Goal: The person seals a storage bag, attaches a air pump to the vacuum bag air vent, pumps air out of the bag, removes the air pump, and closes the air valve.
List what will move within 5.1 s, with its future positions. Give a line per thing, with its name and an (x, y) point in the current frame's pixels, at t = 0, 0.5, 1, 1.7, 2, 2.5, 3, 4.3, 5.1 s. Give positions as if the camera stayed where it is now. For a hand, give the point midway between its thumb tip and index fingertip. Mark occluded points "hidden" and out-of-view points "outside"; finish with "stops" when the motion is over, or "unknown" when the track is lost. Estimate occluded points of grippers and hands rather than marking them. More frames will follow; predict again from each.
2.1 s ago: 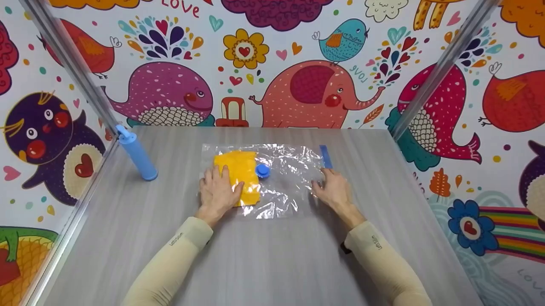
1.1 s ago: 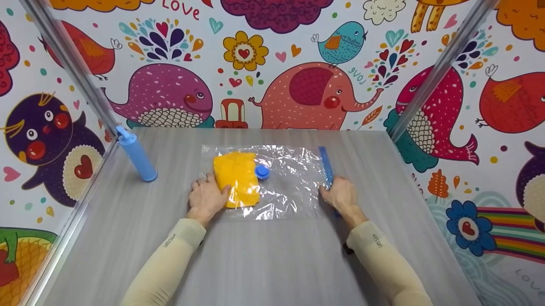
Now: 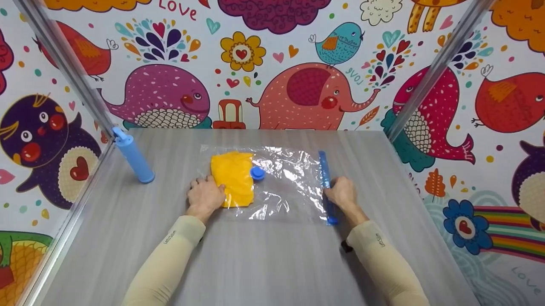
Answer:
clear vacuum storage bag with yellow cloth: (263, 184) (260, 185) (257, 186) (254, 185) (252, 184) (251, 184) (249, 181) stops
left hand: (216, 186) (211, 182) (208, 178) (214, 177) (241, 185) (285, 211) (290, 208) (280, 204) (281, 200)
right hand: (327, 192) (324, 194) (321, 198) (316, 196) (314, 192) (312, 185) (309, 181) (281, 199) (280, 196)

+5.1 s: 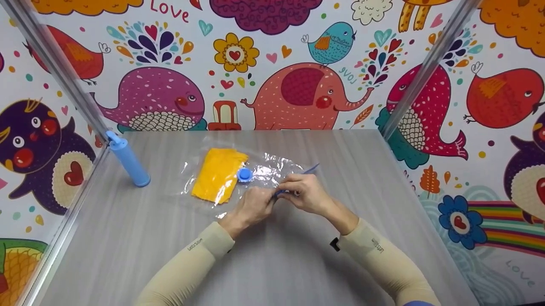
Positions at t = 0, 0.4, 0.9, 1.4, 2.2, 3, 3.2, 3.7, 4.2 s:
right hand: (276, 196) (279, 194) (281, 191) (282, 190) (284, 190) stops

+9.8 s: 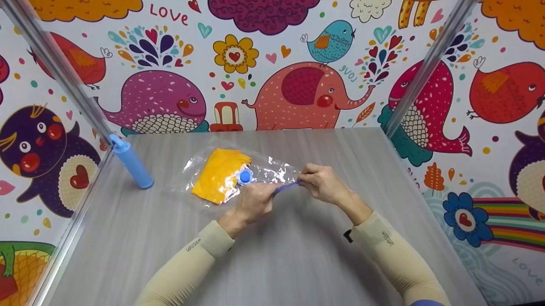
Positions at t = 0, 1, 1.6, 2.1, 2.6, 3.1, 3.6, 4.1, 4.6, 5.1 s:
right hand: (296, 185) (298, 185) (299, 185) (300, 184) (301, 182) (302, 182) (304, 181) stops

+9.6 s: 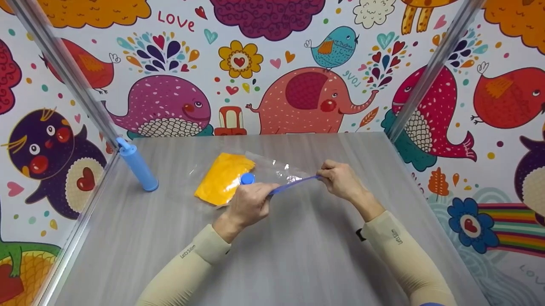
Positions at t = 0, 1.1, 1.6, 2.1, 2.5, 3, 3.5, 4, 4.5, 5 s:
right hand: (316, 181) (318, 181) (318, 180) (320, 180) (320, 180) (321, 180) (322, 179) (324, 178) (328, 174) (325, 182)

